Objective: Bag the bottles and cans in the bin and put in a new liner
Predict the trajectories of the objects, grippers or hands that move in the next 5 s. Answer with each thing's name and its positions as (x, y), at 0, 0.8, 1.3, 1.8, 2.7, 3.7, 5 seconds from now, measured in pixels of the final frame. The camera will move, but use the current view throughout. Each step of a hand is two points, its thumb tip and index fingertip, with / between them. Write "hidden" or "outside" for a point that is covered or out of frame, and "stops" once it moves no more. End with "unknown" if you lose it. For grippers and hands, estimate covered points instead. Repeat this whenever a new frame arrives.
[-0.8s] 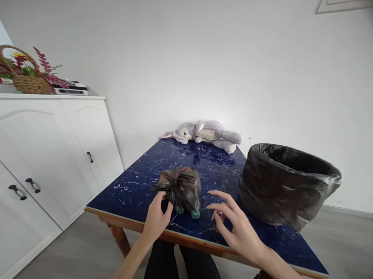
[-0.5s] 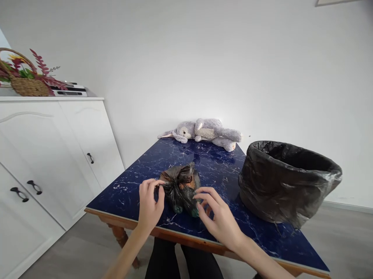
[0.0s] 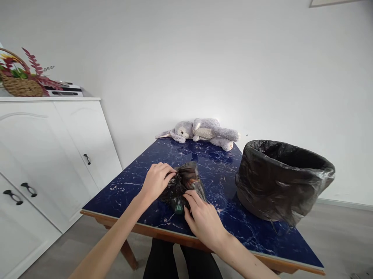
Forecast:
black plastic bag: (183, 186) (181, 192) (185, 195) (189, 201) (188, 210) (192, 212) (188, 211)
left hand: (175, 172)/(175, 175) (159, 167)/(159, 169) (178, 211)/(185, 198) (178, 221)/(180, 220) (181, 245)/(183, 245) (184, 243)/(195, 238) (195, 226)/(201, 208)
right hand: (188, 208)/(182, 197) (213, 227)/(199, 212) (212, 233)/(198, 216) (207, 241)/(204, 244) unknown

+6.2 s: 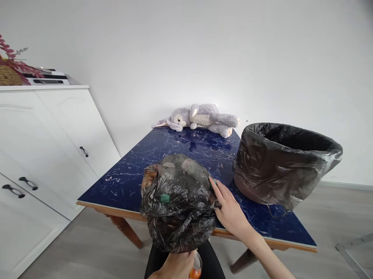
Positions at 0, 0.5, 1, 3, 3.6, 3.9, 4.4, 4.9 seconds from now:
black plastic bag: (178, 201) (179, 201) (180, 202) (185, 197) (185, 198) (187, 198) (191, 198) (185, 193)
orange soda can: (195, 267) (120, 171) (121, 168) (123, 163) stops
clear bottle with teal cap: hidden hidden hidden (99, 169) (113, 162) stops
left hand: outside/(199, 256) (129, 171)/(119, 159) (128, 162)/(116, 157) (96, 160)/(87, 158) (116, 153)/(105, 148) (148, 201)/(152, 199) (177, 192)/(179, 185) (158, 189)/(161, 176)
right hand: (222, 205)/(212, 179) (221, 205)/(211, 179) (222, 206)/(210, 181) (226, 197)/(220, 182) (226, 197)/(220, 182) (226, 195)/(219, 183) (234, 192)/(226, 179) (233, 202)/(225, 181)

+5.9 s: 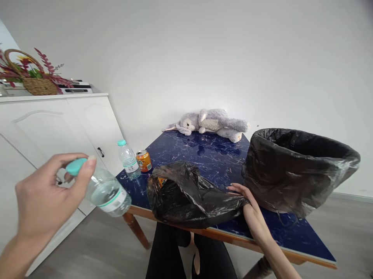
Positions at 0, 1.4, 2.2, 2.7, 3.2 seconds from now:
black plastic bag: (191, 197) (194, 197) (193, 199) (190, 205) (186, 210)
clear bottle with teal cap: (104, 190) (114, 171) stops
orange soda can: hidden (164, 176) (138, 187) (114, 198) (145, 159)
left hand: (91, 161)/(86, 162) (171, 209)/(181, 201) unknown
right hand: (241, 205)/(233, 186) (241, 206)/(233, 187) (242, 198)/(235, 186) (243, 191)/(236, 185) (243, 189)/(234, 186)

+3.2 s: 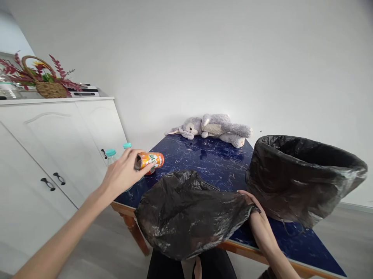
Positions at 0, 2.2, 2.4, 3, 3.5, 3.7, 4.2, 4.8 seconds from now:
black plastic bag: (189, 214) (191, 218) (191, 211) (193, 206) (205, 222) (203, 223) (208, 224) (206, 222)
orange soda can: (150, 161) (159, 161) stops
left hand: (151, 163)/(144, 153) (189, 189)/(188, 178) (187, 183)/(183, 173) (178, 182)/(179, 177) (170, 179)/(174, 186) (170, 173)/(183, 178) (182, 178)/(183, 175) (170, 182)/(172, 177)
right hand: (247, 195)/(238, 191) (204, 246)/(197, 216) (207, 222)/(205, 205) (209, 235)/(206, 240) (249, 242)/(239, 215) (230, 232)/(225, 207) (232, 238)/(225, 215) (212, 218)/(213, 198)

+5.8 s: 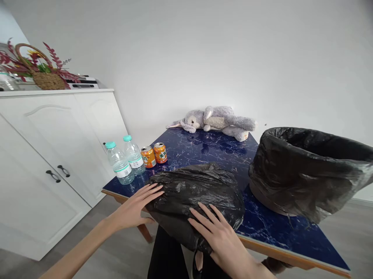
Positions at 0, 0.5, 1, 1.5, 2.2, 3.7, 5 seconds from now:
black plastic bag: (197, 201) (191, 189) (192, 185) (201, 191) (203, 179) (204, 183) (210, 170)
left hand: (156, 218)/(165, 193) (165, 177)/(166, 171) (167, 193)/(173, 180) (157, 208)/(163, 206) (202, 195)/(206, 181) (203, 210)/(206, 187) (173, 181)/(176, 179)
right hand: (212, 248)/(186, 224) (194, 177)/(196, 159) (200, 183)/(203, 172) (172, 228)/(169, 193) (207, 178)/(210, 162) (201, 188)/(197, 175) (198, 181)/(203, 171)

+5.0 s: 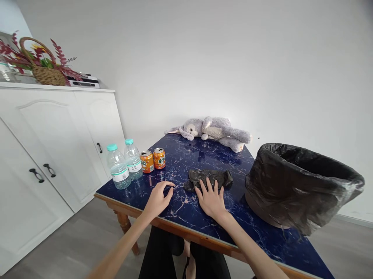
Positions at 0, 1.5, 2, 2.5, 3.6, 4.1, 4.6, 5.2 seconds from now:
black plastic bag: (209, 180) (264, 176) stops
clear bottle with teal cap: (118, 167) (118, 167) (118, 167) (118, 167) (118, 167) (115, 171) (140, 115) (203, 148)
bin with black liner: (299, 187) (297, 187) (231, 176) (213, 175) stops
left hand: (172, 188)/(175, 187) (174, 190)/(177, 191) (174, 190)/(176, 191) (173, 190)/(176, 190) (114, 151)/(104, 139) (110, 153)/(109, 148) unknown
right hand: (197, 190)/(201, 180) (274, 172)/(280, 156) (232, 169)/(234, 168) (240, 190)/(254, 164) (245, 213)/(240, 211) (245, 213)/(239, 212) (244, 213)/(239, 211) (249, 210)/(242, 210)

